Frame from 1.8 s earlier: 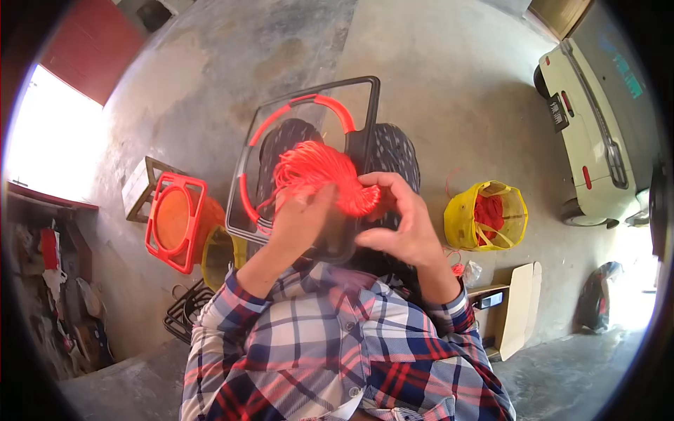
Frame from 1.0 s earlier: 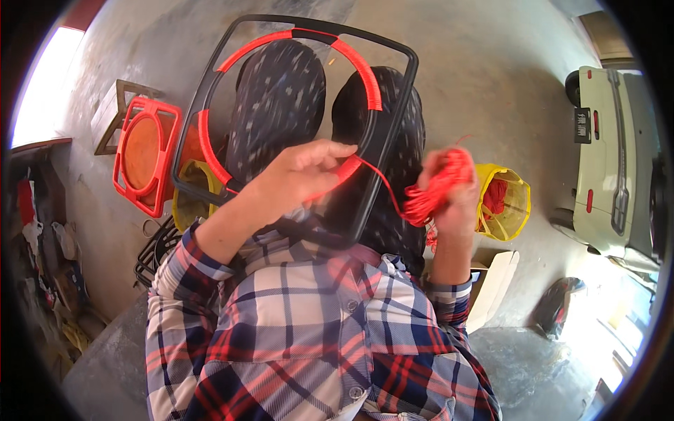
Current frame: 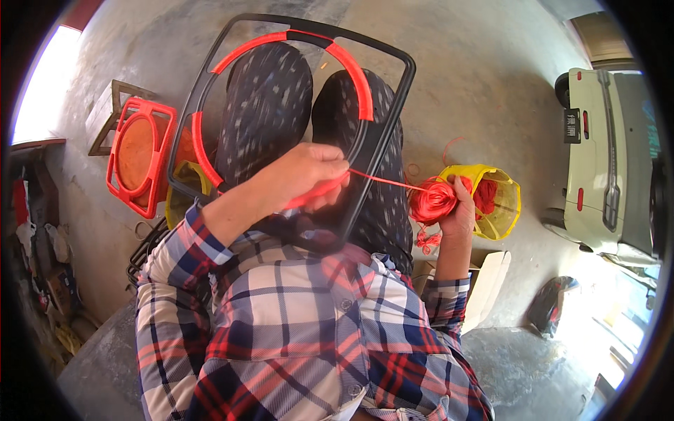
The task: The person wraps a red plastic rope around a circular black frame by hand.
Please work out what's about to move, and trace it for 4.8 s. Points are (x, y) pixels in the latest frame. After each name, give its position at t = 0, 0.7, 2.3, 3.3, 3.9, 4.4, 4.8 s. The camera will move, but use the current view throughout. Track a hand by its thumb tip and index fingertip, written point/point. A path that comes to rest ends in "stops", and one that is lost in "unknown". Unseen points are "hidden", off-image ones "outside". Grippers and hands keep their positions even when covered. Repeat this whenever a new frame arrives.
black metal frame with red-wrapped ring: (284, 126) (284, 131) (281, 133) (287, 134) (286, 133) (284, 134) (269, 137)
bundle of red plastic rope: (437, 199) (349, 130) (518, 253) (436, 211) (435, 222) (443, 216) (512, 232)
left hand: (346, 164)/(341, 184) (339, 181)/(337, 173) (339, 170)/(340, 181) (342, 168)/(343, 177) (337, 174)/(343, 182) (334, 166)/(343, 174) (316, 159)/(324, 170)
right hand: (451, 181)/(447, 175) (359, 144)/(360, 121) (534, 223)/(525, 219) (444, 186)/(440, 171) (441, 197)/(436, 184) (452, 190)/(448, 178) (529, 225)/(523, 220)

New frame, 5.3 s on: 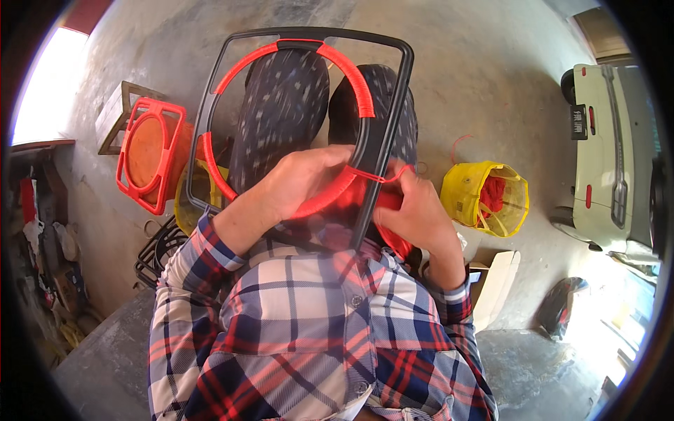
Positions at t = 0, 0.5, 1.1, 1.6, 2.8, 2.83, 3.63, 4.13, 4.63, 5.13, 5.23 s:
bundle of red plastic rope: (391, 219) (334, 154) (430, 202) (483, 216) (446, 185) (445, 179) (341, 120) (533, 257) (428, 194) (537, 239) (529, 231)
left hand: (343, 149)/(369, 155) (315, 146)/(329, 119) (330, 147)/(344, 140) (344, 147)/(360, 134) (341, 162)/(347, 168) (341, 161)/(350, 167) (347, 150)/(364, 143) (346, 152)/(360, 138) (351, 165)/(353, 167) (341, 146)/(355, 151) (339, 141)/(357, 150)
right hand: (379, 215)/(384, 179) (348, 164)/(347, 125) (419, 193)/(422, 181) (487, 203)/(489, 204) (441, 168)/(443, 161) (444, 156)/(448, 146) (383, 177)/(386, 152) (561, 246)/(551, 223) (407, 181)/(410, 174) (554, 225)/(552, 222) (546, 227)/(543, 223)

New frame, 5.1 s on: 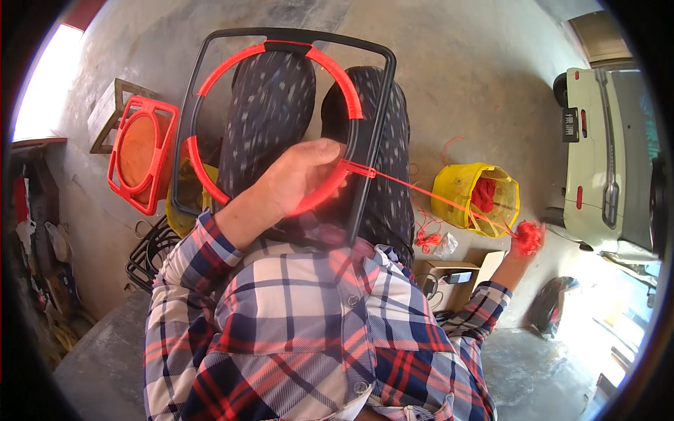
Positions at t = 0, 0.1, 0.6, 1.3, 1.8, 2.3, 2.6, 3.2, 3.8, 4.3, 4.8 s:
black metal frame with red-wrapped ring: (279, 133) (278, 133) (290, 135) (285, 131) (284, 130) (289, 131) (295, 133) (291, 135) (282, 132) stops
bundle of red plastic rope: (528, 238) (519, 230) (391, 212) (403, 146) (473, 200) (417, 199) (409, 200) (393, 206) (480, 195) (350, 118) (410, 163)
left hand: (335, 148)/(348, 152) (333, 143)/(350, 151) (337, 140)/(366, 159) (314, 139)/(329, 135) (341, 150)/(359, 136) (343, 160)/(345, 167) (349, 161)/(345, 174) (348, 168)/(341, 175) (338, 159)/(333, 170) (326, 161)/(337, 133) (341, 157)/(354, 157)
right hand: (544, 224)/(542, 221) (536, 226)/(533, 222) (387, 185)/(405, 130) (441, 140)/(441, 119) (489, 185)/(483, 170) (412, 172)/(409, 170) (406, 181)/(403, 181) (381, 193)/(388, 180) (501, 180)/(499, 171) (393, 151)/(415, 136) (446, 185)/(448, 162)

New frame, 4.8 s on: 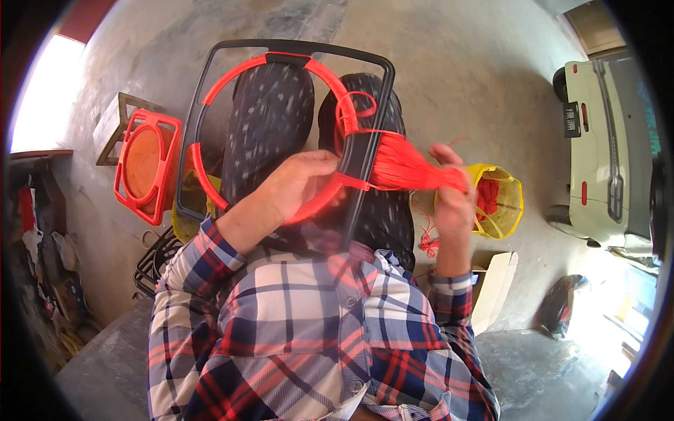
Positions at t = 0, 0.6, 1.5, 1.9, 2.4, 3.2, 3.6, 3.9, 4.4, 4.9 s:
bundle of red plastic rope: (405, 166) (398, 209) (459, 223) (391, 221) (326, 172) (505, 199) (408, 194) (424, 215) (437, 186) (322, 129)
left hand: (336, 164)/(349, 163) (341, 174)/(346, 171) (325, 138)/(348, 155) (326, 137)/(360, 163) (317, 154)/(322, 141) (329, 140)/(346, 134) (336, 164)/(346, 167) (334, 167)/(329, 176) (336, 162)/(347, 173) (328, 172)/(339, 139)
right hand: (443, 187)/(444, 164) (390, 193)/(390, 179) (460, 213)/(457, 197) (372, 186)/(387, 133) (357, 162)/(367, 108) (530, 189)/(528, 176) (395, 191)/(393, 180) (407, 214)/(411, 215) (432, 170)/(433, 162) (385, 165)/(403, 150)

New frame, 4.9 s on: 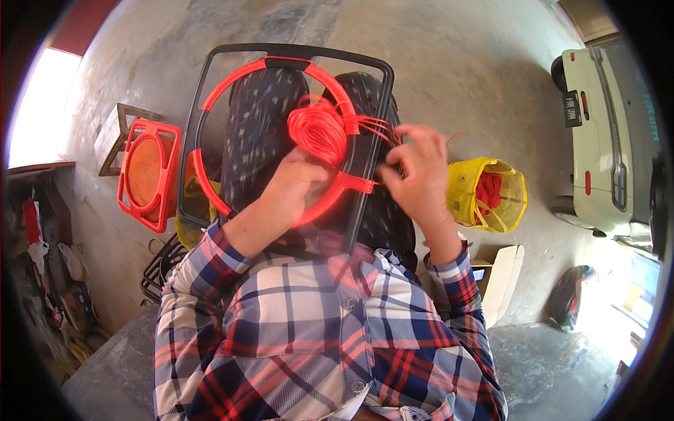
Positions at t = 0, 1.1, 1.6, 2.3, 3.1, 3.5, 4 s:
bundle of red plastic rope: (320, 131) (409, 193) (522, 212) (387, 218) (401, 198) (458, 201) (411, 206)
left hand: (328, 173)/(337, 139) (345, 181)/(348, 172) (328, 158)/(342, 167) (338, 155)/(362, 165) (320, 153)/(329, 143) (334, 144)/(349, 137) (342, 169)/(364, 166)
right hand: (385, 163)/(402, 148) (391, 177)/(397, 165) (538, 187)/(538, 188) (379, 189)/(395, 131) (415, 197)/(415, 193) (463, 195)/(458, 186) (396, 200)/(391, 189)

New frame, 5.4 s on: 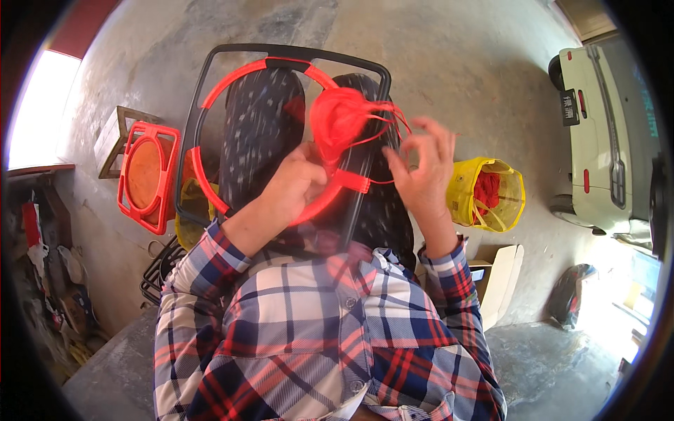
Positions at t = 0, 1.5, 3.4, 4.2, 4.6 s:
bundle of red plastic rope: (338, 124) (447, 200) (511, 208) (433, 212) (433, 180)
left hand: (325, 171)/(334, 144) (342, 165)/(349, 164) (325, 138)/(336, 126) (333, 158)/(333, 163) (335, 166)/(338, 170)
right hand: (387, 154)/(403, 138) (444, 183)/(445, 168) (537, 195)/(525, 183) (421, 197)/(422, 200) (425, 161)/(431, 153)

